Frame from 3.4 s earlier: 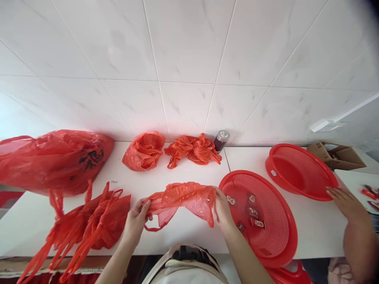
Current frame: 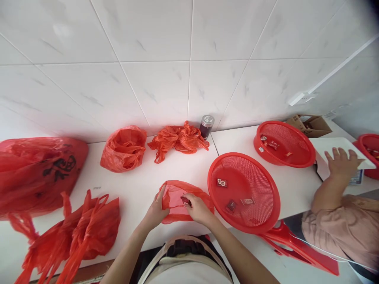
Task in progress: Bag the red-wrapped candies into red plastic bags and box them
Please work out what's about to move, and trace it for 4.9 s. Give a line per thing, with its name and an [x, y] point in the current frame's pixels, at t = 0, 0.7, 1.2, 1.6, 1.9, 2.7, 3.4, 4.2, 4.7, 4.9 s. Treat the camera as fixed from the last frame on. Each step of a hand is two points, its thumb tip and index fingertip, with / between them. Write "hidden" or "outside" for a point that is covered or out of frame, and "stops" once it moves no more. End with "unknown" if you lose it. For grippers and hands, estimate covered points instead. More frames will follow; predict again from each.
small red plastic bag: [182, 202] [183, 201] [182, 199] [179, 198] [180, 200] [175, 199] [162, 202] [154, 217] [155, 241] [160, 238]
red-wrapped candy: [186, 201] [179, 205] [179, 205] [179, 205] [179, 205] [179, 205] hidden hidden hidden hidden
red-wrapped candy: [190, 200] [188, 192] [188, 192] hidden hidden hidden hidden hidden hidden hidden
red-wrapped candy: [248, 201] hidden hidden [179, 199] [171, 206] [171, 206] hidden hidden hidden hidden
dark red-wrapped candy: [232, 206] [232, 206] [228, 194] [186, 197] [176, 197] [176, 197] hidden hidden hidden hidden
red-wrapped candy: [222, 182] [222, 182] [222, 182] [222, 182] [222, 182] [192, 188] [177, 189] hidden hidden hidden
left hand: [166, 209]/[164, 184] [166, 207]/[166, 186] [164, 204]/[165, 187] [161, 204]/[164, 188] [159, 206]/[162, 189] [155, 206]/[154, 205] [124, 208]/[123, 219] [103, 226]/[106, 230] [171, 235]/[175, 238] [161, 223]/[168, 236]
right hand: [185, 205]/[178, 199] [226, 187]/[225, 179] [227, 194]/[229, 193] [182, 202]/[184, 197] [195, 188]/[193, 184] [192, 193]/[195, 183] [202, 179]/[195, 176] [199, 185]/[196, 184] [154, 246]/[140, 250] [169, 227]/[160, 221]

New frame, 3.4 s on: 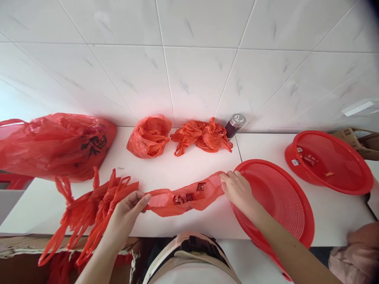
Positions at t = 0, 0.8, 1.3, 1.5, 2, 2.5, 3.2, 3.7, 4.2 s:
small red plastic bag: [185, 197] [186, 223] [188, 257] [191, 250] [186, 229] [195, 241] [187, 214] [190, 231] [197, 236]
left hand: [152, 195]/[148, 205] [137, 211]/[136, 213] [200, 236]/[202, 240] [191, 221]/[195, 236] [186, 237]/[195, 246] [188, 221]/[197, 205] [176, 219]/[188, 218] [175, 213]/[177, 231] [183, 220]/[181, 239]
right hand: [227, 182]/[219, 177] [237, 191]/[233, 188] [189, 248]/[177, 248] [198, 227]/[190, 219] [193, 224]/[184, 215] [194, 217]/[195, 223] [207, 182]/[208, 189] [203, 182]/[206, 189] [210, 186]/[209, 190]

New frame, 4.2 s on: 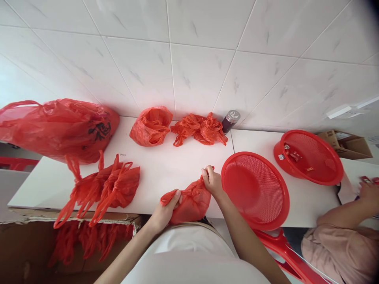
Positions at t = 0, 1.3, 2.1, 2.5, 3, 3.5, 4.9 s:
small red plastic bag: [191, 202] [168, 193] [137, 186] stops
small red plastic bag: hidden hidden hidden hidden hidden [210, 130] [196, 181]
left hand: [180, 191]/[178, 205] [150, 204]/[149, 195] [130, 189]/[130, 186] [165, 191]/[164, 188] [158, 183]/[154, 177] [168, 183]/[167, 181] [177, 175]/[174, 170]
right hand: [204, 170]/[203, 174] [172, 174]/[175, 177] [184, 180]/[184, 182] [188, 181]/[188, 184] [204, 150]/[203, 148] [211, 143]/[209, 140] [226, 173]/[229, 174]

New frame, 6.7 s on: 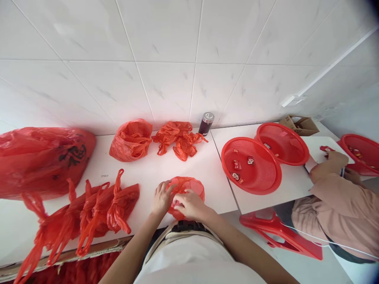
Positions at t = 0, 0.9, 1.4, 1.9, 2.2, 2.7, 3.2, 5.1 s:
small red plastic bag: [186, 194] [192, 194] [195, 188] [198, 185] [197, 188] [199, 182] [197, 179] [191, 186]
red plastic colander: [251, 166] [254, 174] [263, 187] stops
red-wrapped candy: [236, 177] [236, 177] [236, 177] [242, 170] [198, 181] [199, 179] [199, 179] hidden
red-wrapped candy: [250, 161] [255, 174] [260, 195] [260, 195] [260, 195] [260, 195] [252, 192] hidden
red-wrapped candy: [237, 164] [242, 168] [250, 168] [250, 168] [250, 168] [250, 168] [250, 168] hidden
small red-wrapped candy: [236, 150] [244, 158] [263, 178] [263, 178] [263, 178] [263, 178] [263, 178] hidden
left hand: [172, 194]/[177, 185] [173, 188]/[175, 185] [169, 176]/[174, 172] [175, 175]/[179, 171] [180, 179]/[184, 183] [178, 183]/[178, 175] [184, 183]/[185, 180] [170, 187]/[170, 193]
right hand: [177, 205]/[175, 206] [228, 178]/[224, 174] [232, 185]/[235, 175] [241, 169]/[241, 171] [197, 185]/[196, 184] [203, 189]/[196, 178] [252, 191]/[257, 190] [207, 181]/[209, 182]

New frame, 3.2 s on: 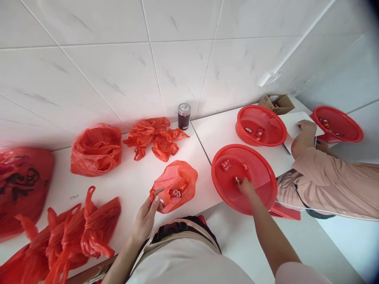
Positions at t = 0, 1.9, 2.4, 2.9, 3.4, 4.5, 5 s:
small red plastic bag: [175, 186] [170, 196] [158, 204] [153, 205] [144, 243] [150, 223] [160, 199]
left hand: [159, 197]/[163, 189] [140, 209]/[143, 213] [117, 225]/[127, 215] [102, 237]/[107, 234] [152, 224]/[156, 233] [136, 213]/[141, 204] [139, 220]/[148, 209]
right hand: [238, 180]/[242, 178] [190, 183]/[192, 184] [190, 178]/[191, 175] [194, 178]/[194, 175] [126, 256]/[111, 258] [145, 210]/[141, 213] [179, 158]/[182, 164]

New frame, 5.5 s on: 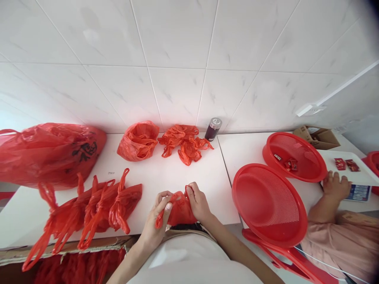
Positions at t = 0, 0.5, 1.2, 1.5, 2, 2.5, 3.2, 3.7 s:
small red plastic bag: [181, 210] [177, 217] [177, 217] [177, 207] [172, 207] [173, 210] [155, 208] [145, 203]
left hand: [171, 203]/[179, 198] [171, 207]/[178, 206] [170, 215]/[174, 216] [164, 204]/[170, 200] [156, 209]/[161, 215] [161, 212]/[164, 220] [149, 216]/[149, 205] [142, 206]/[141, 204]
right hand: [188, 188]/[187, 194] [183, 191]/[183, 196] [180, 200]/[180, 205] [183, 177]/[183, 181] [181, 175]/[183, 181] [184, 177]/[185, 177] [154, 203]/[160, 201] [194, 185]/[196, 188]

